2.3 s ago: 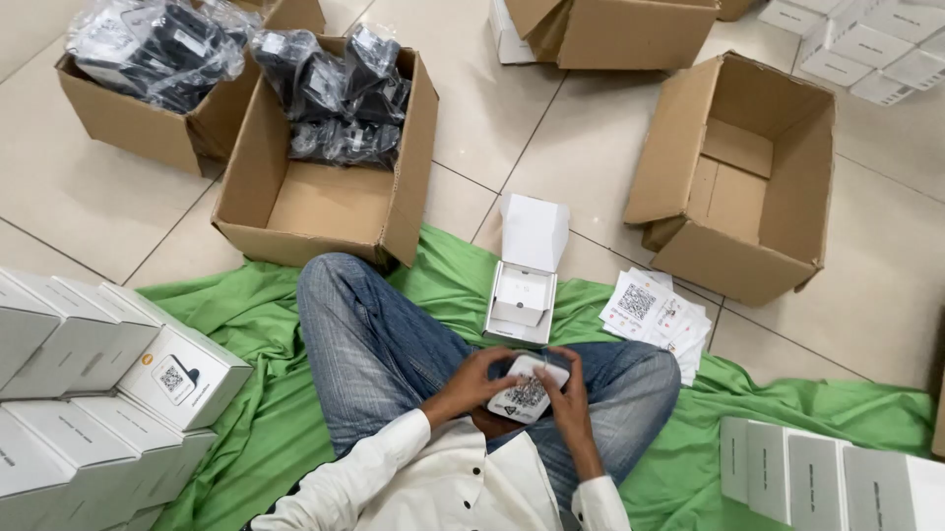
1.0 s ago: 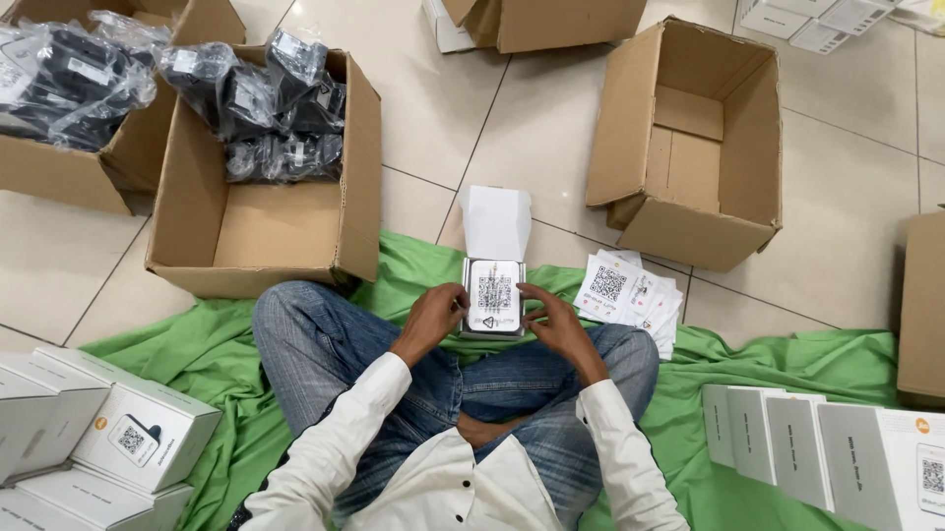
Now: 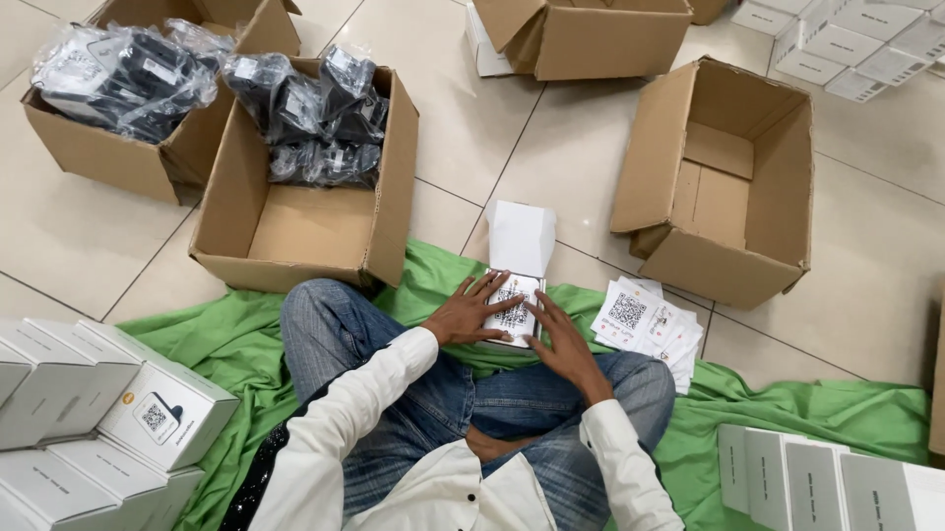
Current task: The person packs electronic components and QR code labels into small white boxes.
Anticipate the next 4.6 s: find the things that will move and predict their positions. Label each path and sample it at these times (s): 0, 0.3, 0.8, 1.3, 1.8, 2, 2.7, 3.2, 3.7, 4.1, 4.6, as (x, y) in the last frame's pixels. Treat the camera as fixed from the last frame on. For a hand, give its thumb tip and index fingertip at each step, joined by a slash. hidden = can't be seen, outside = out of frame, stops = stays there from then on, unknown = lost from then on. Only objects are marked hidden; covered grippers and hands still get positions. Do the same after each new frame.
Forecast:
QR code label card: (625, 313) (625, 313) (625, 313) (628, 316) (640, 312) (600, 305) (518, 317) (518, 313) (519, 319) (525, 308) hidden
left hand: (509, 340)/(522, 298) (509, 337)/(522, 291) (551, 340)/(564, 290) (618, 335)/(612, 306) (633, 313)/(627, 316) (586, 304)/(585, 311) (503, 313)/(491, 320) (503, 309)/(491, 315) (507, 315)/(484, 259) (513, 311)/(508, 252) (506, 309)/(510, 267)
right hand: (524, 337)/(524, 299) (519, 339)/(523, 297) (600, 322)/(616, 286) (655, 332)/(677, 309) (653, 321)/(669, 308) (627, 317)/(627, 310) (538, 318)/(547, 326) (538, 315)/(548, 325) (534, 320)/(568, 267) (536, 309)/(568, 260) (534, 321)/(554, 280)

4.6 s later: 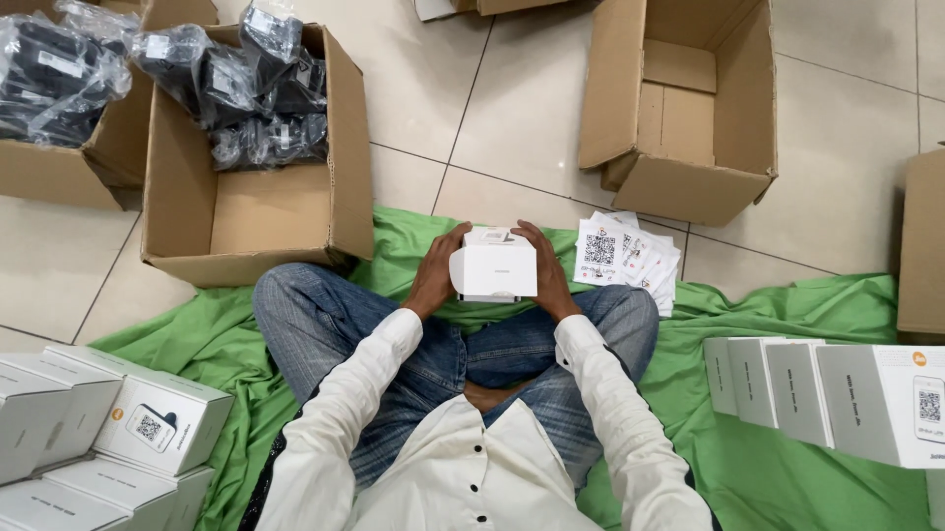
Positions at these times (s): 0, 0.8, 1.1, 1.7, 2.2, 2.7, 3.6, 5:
small white product box: (493, 267) (496, 274) (496, 272) (496, 256) (495, 261) (502, 251) (497, 231) (113, 461)
left hand: (472, 267)/(469, 224) (471, 301)/(472, 241) (461, 298)/(484, 260) (449, 279)/(487, 252) (472, 311)/(461, 279) (486, 291)/(468, 267) (480, 244)/(459, 206) (172, 499)/(183, 477)
right hand: (501, 274)/(514, 230) (513, 285)/(523, 237) (520, 300)/(513, 257) (531, 277)/(508, 242) (517, 302)/(528, 265) (519, 272)/(552, 234) (529, 261)/(532, 247) (146, 445)/(127, 423)

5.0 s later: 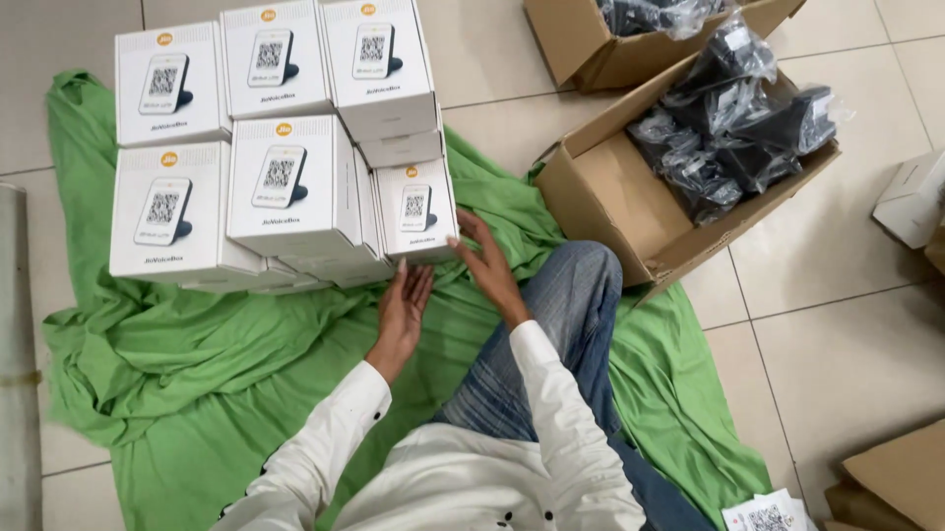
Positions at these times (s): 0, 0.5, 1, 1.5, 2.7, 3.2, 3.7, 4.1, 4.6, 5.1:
small white product box: (415, 209) (433, 216) stops
small white product box: outside outside outside outside outside (702, 423) (703, 419) (693, 419) (702, 428) (749, 456)
left hand: (406, 267)/(416, 260) (425, 274)/(434, 263) (669, 337)/(676, 340) outside outside (698, 429)/(700, 393) (691, 416)/(685, 390) (686, 405)/(675, 384) (664, 465)/(672, 399) (746, 424)/(777, 388)
right hand: (456, 237)/(460, 210) (459, 252)/(476, 216) (728, 435)/(759, 417) outside outside (714, 467)/(722, 457) (712, 461)/(714, 455) (708, 462)/(712, 456) (700, 477)/(676, 468) outside/(787, 502)

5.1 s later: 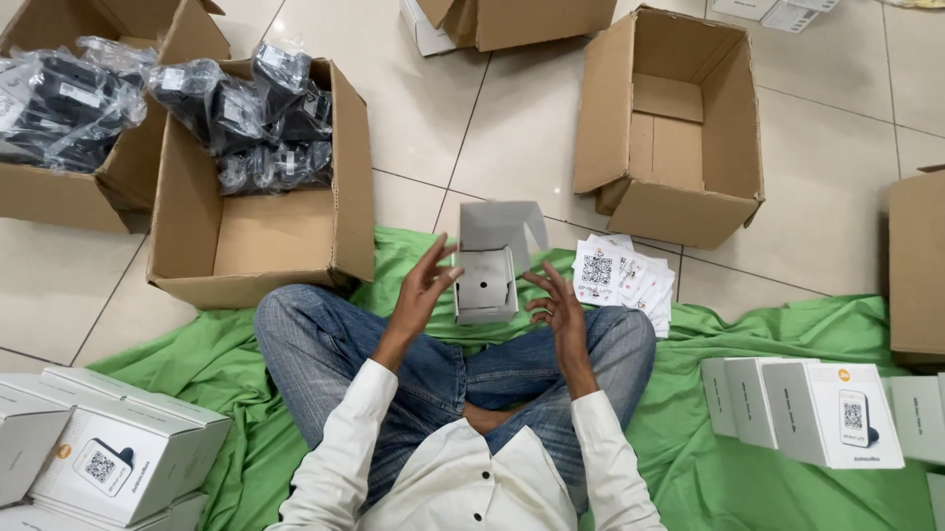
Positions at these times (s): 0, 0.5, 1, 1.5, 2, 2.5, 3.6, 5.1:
white cardboard insert: (484, 280) (484, 280) (479, 280) (482, 277) (489, 267) (575, 229) stops
left hand: (456, 272)/(443, 232) (465, 278)/(459, 243) (460, 286)/(472, 261) (462, 296)/(476, 248) (474, 301)/(472, 229) (463, 298)/(471, 240) (478, 293)/(475, 242) (477, 301)/(482, 250)
right hand: (569, 282)/(537, 269) (510, 281)/(517, 257) (494, 295)/(481, 252) (500, 298)/(490, 257) (496, 293)/(498, 244) (485, 290)/(479, 273) (483, 288)/(477, 268) (589, 286)/(619, 251)

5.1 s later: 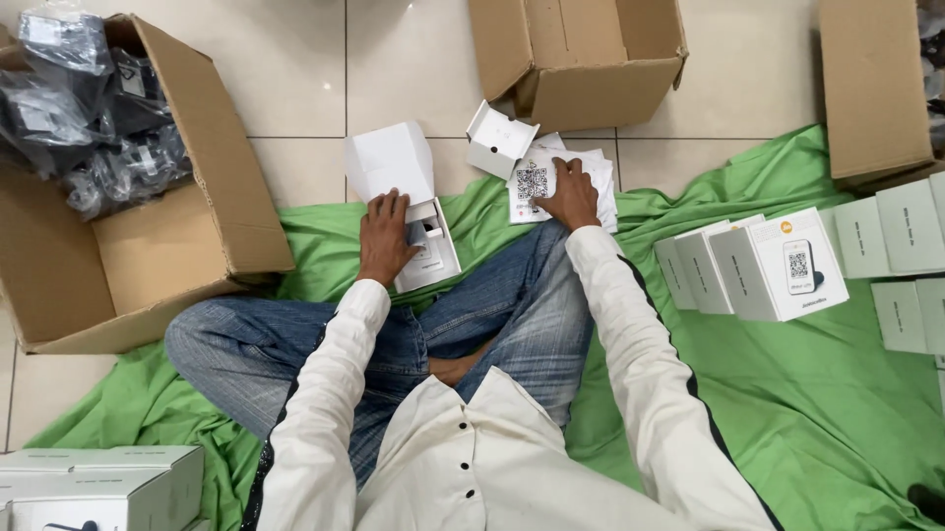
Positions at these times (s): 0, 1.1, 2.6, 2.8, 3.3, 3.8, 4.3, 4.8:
white cardboard insert: (501, 142) (477, 140) (403, 223) (404, 227) (409, 230) (401, 223) stops
QR code label card: (532, 186) (532, 186) (532, 186) (532, 186) (532, 186) (520, 187) (439, 203) (494, 150)
left hand: (417, 252)/(405, 196) (413, 253)/(399, 187) (388, 251)/(370, 194) (399, 253)/(363, 191) (410, 263)/(382, 188) (404, 244)/(339, 194) (377, 222)/(385, 218) (144, 119)/(109, 97)
right hand: (532, 203)/(555, 158) (486, 159)/(516, 113) (439, 232)/(420, 181) (434, 233)/(424, 182) (426, 226)/(431, 189) (529, 207)/(529, 144) (459, 199)/(460, 188) (477, 181)/(483, 160)

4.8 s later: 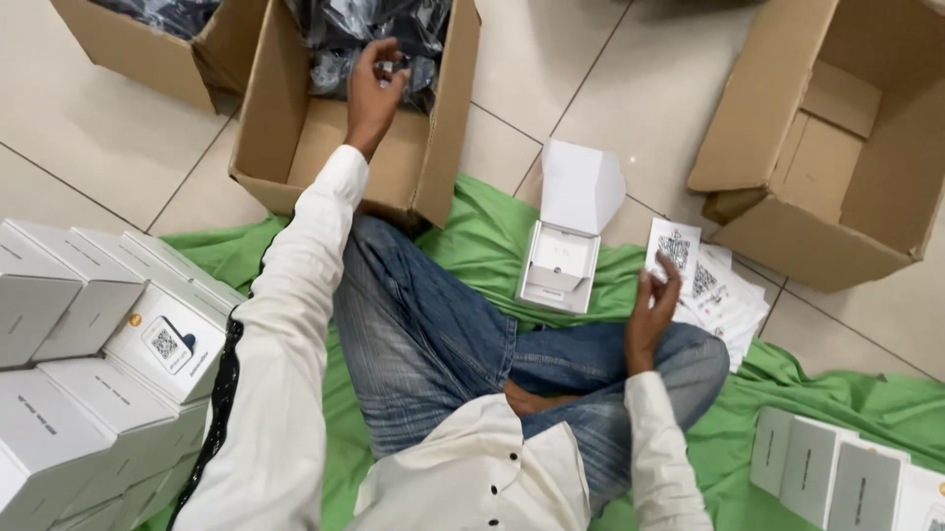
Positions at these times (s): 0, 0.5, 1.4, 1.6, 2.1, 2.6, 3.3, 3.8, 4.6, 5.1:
white QR-code device in plastic wrap: hidden outside (554, 366) (540, 401) (548, 415) (528, 407) (530, 338) (562, 274) stops
left hand: (407, 71)/(395, 40) (436, 25)/outside (513, 348)/(509, 305) (529, 405)/(539, 385) (552, 431)/(579, 410) (539, 395)/(533, 371) (518, 314)/(505, 286) (520, 292)/(532, 253) (523, 297)/(529, 262) (537, 298)/(551, 229)
right hand: (644, 274)/(660, 258) (600, 295)/(610, 276) (575, 346)/(587, 314) (553, 410)/(554, 401) (552, 392)/(554, 373) (531, 420)/(539, 377) (530, 385)/(554, 330) (576, 312)/(592, 269) (577, 309)/(585, 279) (571, 308)/(573, 259)

